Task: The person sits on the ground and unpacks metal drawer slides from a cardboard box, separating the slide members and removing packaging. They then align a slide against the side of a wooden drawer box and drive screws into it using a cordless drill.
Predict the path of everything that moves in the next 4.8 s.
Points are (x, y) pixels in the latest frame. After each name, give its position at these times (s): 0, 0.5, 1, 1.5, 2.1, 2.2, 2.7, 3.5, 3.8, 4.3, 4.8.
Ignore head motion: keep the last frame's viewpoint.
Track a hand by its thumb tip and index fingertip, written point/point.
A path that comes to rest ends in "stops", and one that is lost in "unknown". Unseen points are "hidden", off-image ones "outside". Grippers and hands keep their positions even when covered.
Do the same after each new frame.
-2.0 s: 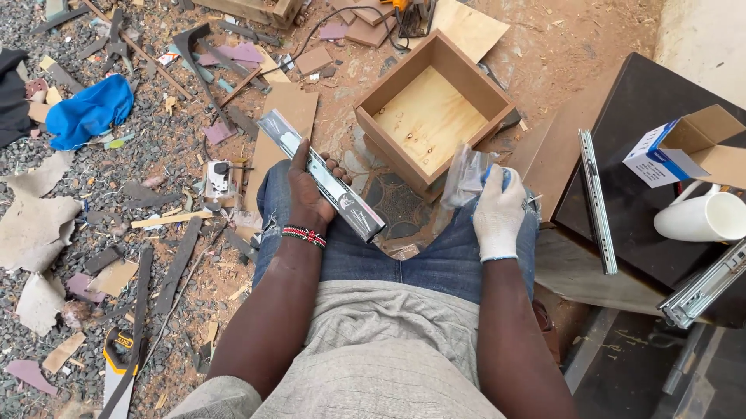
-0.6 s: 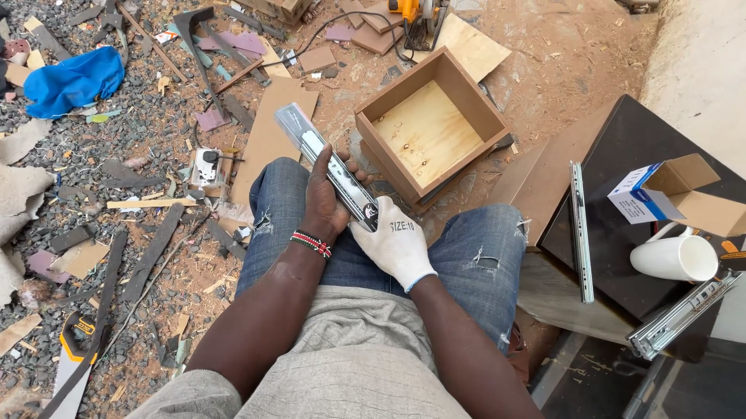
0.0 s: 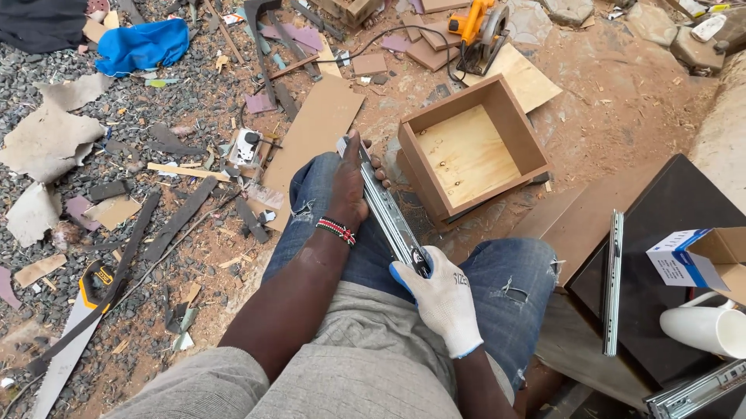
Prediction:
metal drawer slide: (387, 212) (397, 231) (415, 254) (420, 309) (481, 287) (512, 291) (539, 304) (613, 406) (547, 304) (479, 199) (458, 154)
metal drawer slide: (392, 209) (401, 229) (421, 252) (430, 305) (493, 290) (528, 299) (556, 314) (628, 417) (557, 316) (490, 201) (472, 148)
long clear plastic sleeve: (373, 190) (377, 194) (384, 192) (322, 152) (350, 133) (356, 137) (434, 173) (652, 298) stops
small plastic packet with label: (421, 263) (432, 288) (459, 324) (474, 376) (485, 384) (487, 385) (500, 394) (503, 395) (503, 395) (500, 352) (559, 388)
left hand: (352, 132)/(365, 144) (356, 133)/(367, 133) (359, 125)/(371, 134) (272, 89)/(292, 98) (327, 105)/(361, 110) (333, 104)/(367, 113) (406, 121)/(424, 143) (642, 237)/(608, 237) (589, 296)/(564, 296) (510, 168)/(513, 186) (453, 117)/(488, 137)
right hand: (391, 260)/(411, 260) (406, 292)/(419, 287) (431, 321)/(442, 317) (446, 374)/(459, 348) (494, 390)/(492, 356) (509, 393)/(497, 353) (496, 361)/(488, 337) outside/(528, 401) (499, 359)/(489, 340) (471, 354)/(495, 317) (494, 383)/(558, 353)

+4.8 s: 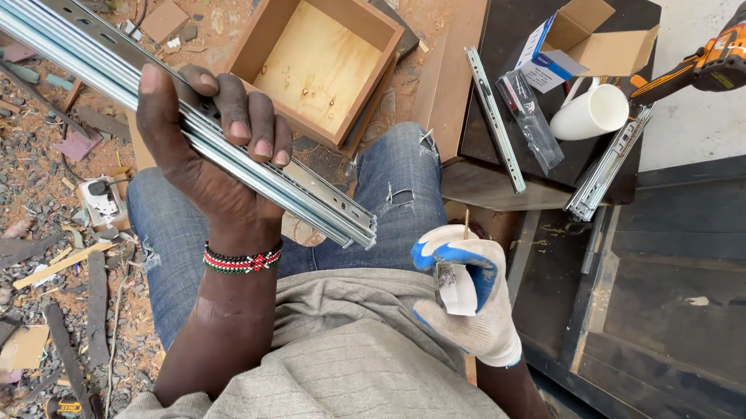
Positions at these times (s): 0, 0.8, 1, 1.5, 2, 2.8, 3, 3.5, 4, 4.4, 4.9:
metal drawer slide: (192, 130) (245, 175) (247, 178) (257, 177) (252, 176) (265, 180) (279, 173) stops
metal drawer slide: (204, 114) (256, 172) (258, 175) (267, 175) (262, 173) (281, 176) (290, 170) stops
thin metal inner rail: (495, 120) (495, 120) (495, 120) (495, 120) (495, 120) (495, 120) (495, 120) (503, 124) (518, 123) (524, 130) (520, 125)
small plastic packet with label: (456, 286) (555, 100) (561, 95) (553, 99) (671, 138) (601, 152) stops
left hand: (149, 91)/(204, 92) (230, 139)/(250, 150) (234, 139)/(253, 149) (241, 139)/(259, 150) (239, 138)/(257, 148) (234, 139)/(280, 134) (256, 141)/(280, 142) (253, 145)/(276, 148) (250, 143)/(272, 146) (249, 143)/(272, 146) (255, 148)/(272, 144)
right hand: (414, 309)/(446, 251) (571, 107)/(570, 95) (575, 104)/(574, 87) (548, 111)/(561, 97) (652, 140)/(693, 138) (534, 199)/(543, 183) (502, 187)/(518, 175) (511, 170)/(526, 170) (523, 174)/(537, 174) (534, 179)/(552, 174) (521, 175)/(554, 162)

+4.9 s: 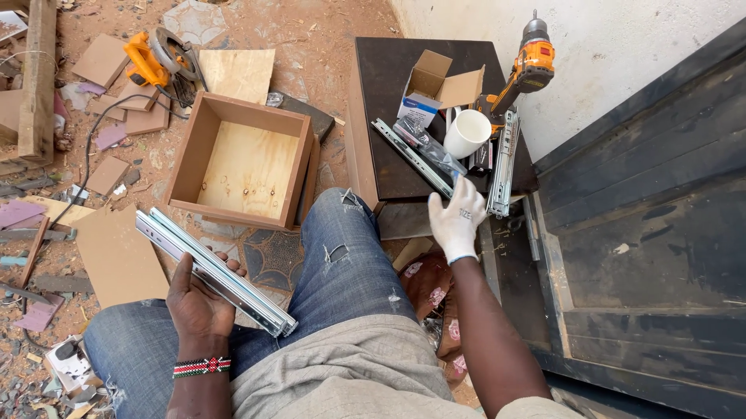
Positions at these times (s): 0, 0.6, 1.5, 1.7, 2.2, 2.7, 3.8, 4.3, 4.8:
metal drawer slide: (224, 268) (235, 261) (243, 259) (240, 259) (239, 262) (231, 258) (148, 222) (373, 161) (370, 163)
right hand: (434, 198)/(457, 178) (455, 188)/(471, 177) (448, 204)/(463, 194) (459, 198)/(462, 195) (467, 196)/(469, 189) (453, 210)/(461, 194) (277, 248)/(282, 264) (406, 192)/(415, 166) (406, 195)/(413, 171)

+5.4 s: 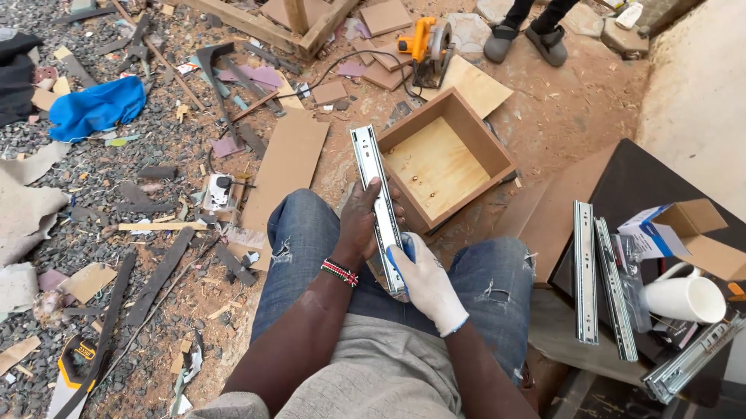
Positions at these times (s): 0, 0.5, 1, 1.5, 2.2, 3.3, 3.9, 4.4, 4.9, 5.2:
metal drawer slide: (379, 212) (393, 193) (414, 250) (358, 235) (333, 250) (300, 250) (304, 250) outside (422, 211) (446, 219)
thin metal inner rail: hidden hidden (608, 218) (538, 233) (507, 255) (601, 245) (600, 261) (626, 279) stops
left hand: (372, 181)/(383, 180) (372, 175)/(411, 194) (431, 260)/(437, 226) (378, 256)/(383, 219) (427, 266)/(420, 241) (393, 271)/(388, 245) (389, 267)/(386, 240) (512, 227)/(485, 174) (353, 105)/(406, 104) (426, 198)/(440, 195)
right hand: (386, 248)/(394, 239) (399, 223)/(406, 238) (633, 213)/(586, 195) (561, 225)/(526, 214) (471, 246)/(477, 229) (588, 259)/(599, 250) (585, 254)/(595, 240) (631, 272)/(545, 213) (398, 297)/(404, 279) (426, 264)/(424, 257)

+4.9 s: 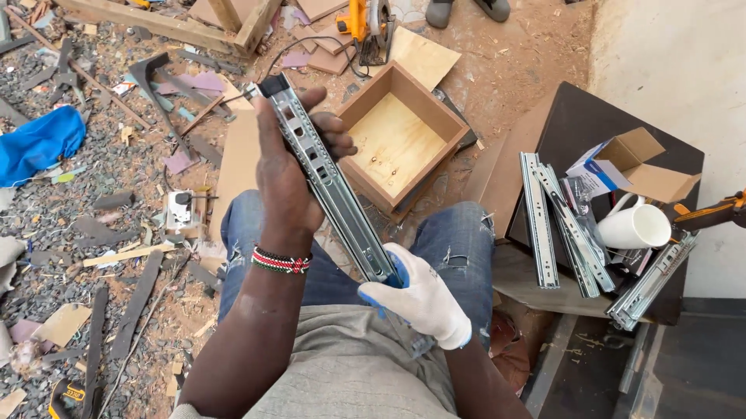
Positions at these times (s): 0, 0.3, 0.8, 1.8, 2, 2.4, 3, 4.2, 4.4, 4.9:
metal drawer slide: (338, 204) (382, 205) (374, 224) (511, 225) (519, 232) (523, 223) (536, 204) (552, 211) stops
metal drawer slide: (539, 220) (539, 220) (540, 201) (583, 255) (583, 278) (580, 308) (577, 295) (442, 242) (404, 241) (343, 205)
thin metal inner rail: hidden hidden hidden hidden hidden hidden hidden (551, 247) (563, 271) (488, 277)
left hand: (259, 107)/(320, 95) (372, 185)/(389, 180) (360, 201)/(369, 196) (514, 219)/(507, 214) (522, 213)/(513, 210) (521, 210)/(512, 205) (537, 210)/(532, 213) (425, 254)/(395, 245) (392, 247)/(389, 231) (359, 213)/(368, 199)
right hand: (362, 290)/(367, 270) (386, 251)/(384, 244) (531, 233)/(556, 232) (584, 285)/(590, 263) (570, 316)/(588, 291) (564, 347)/(576, 317) (546, 331)/(568, 304) (619, 262)/(608, 252) (656, 300)/(654, 289) (585, 298)/(571, 281)

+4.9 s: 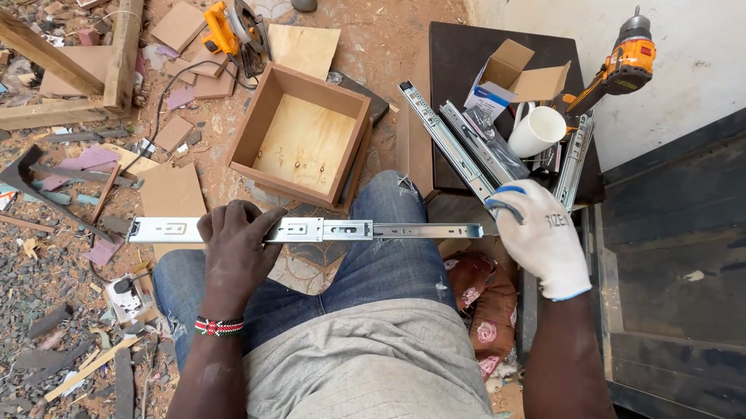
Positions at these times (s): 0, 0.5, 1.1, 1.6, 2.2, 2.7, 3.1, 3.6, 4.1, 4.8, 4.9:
wooden drawer box: (300, 137) (300, 137) (300, 137) (300, 137) (300, 137) (300, 137) (300, 137) (300, 137) (315, 131) (298, 125) (284, 112)
metal drawer slide: (251, 229) (258, 233) (268, 234) (258, 146) (374, 155) (446, 168) (445, 161) (451, 151) (472, 150) stops
thin metal inner rail: (422, 230) (398, 239) (426, 247) (471, 209) (476, 227) (500, 224) (497, 211) (494, 200) (399, 185) (376, 175) (377, 182)
left hand: (280, 229)/(282, 212) (282, 234)/(282, 219) (280, 234)/(281, 218) (266, 175)/(263, 164) (405, 140)/(422, 157) (453, 143)/(442, 157) (441, 154)/(432, 162) (401, 142)/(398, 154) (360, 187)/(340, 182) (316, 160)/(308, 162) (262, 138)/(257, 146)
right hand: (497, 210)/(482, 201) (380, 236)/(374, 231) (407, 240)/(392, 227) (467, 226)/(465, 225) (458, 238)/(491, 226) (483, 227)/(499, 219) (481, 216)/(504, 206) (487, 212)/(507, 193) (402, 167)/(384, 160) (375, 160)/(358, 156) (374, 163)/(358, 161)

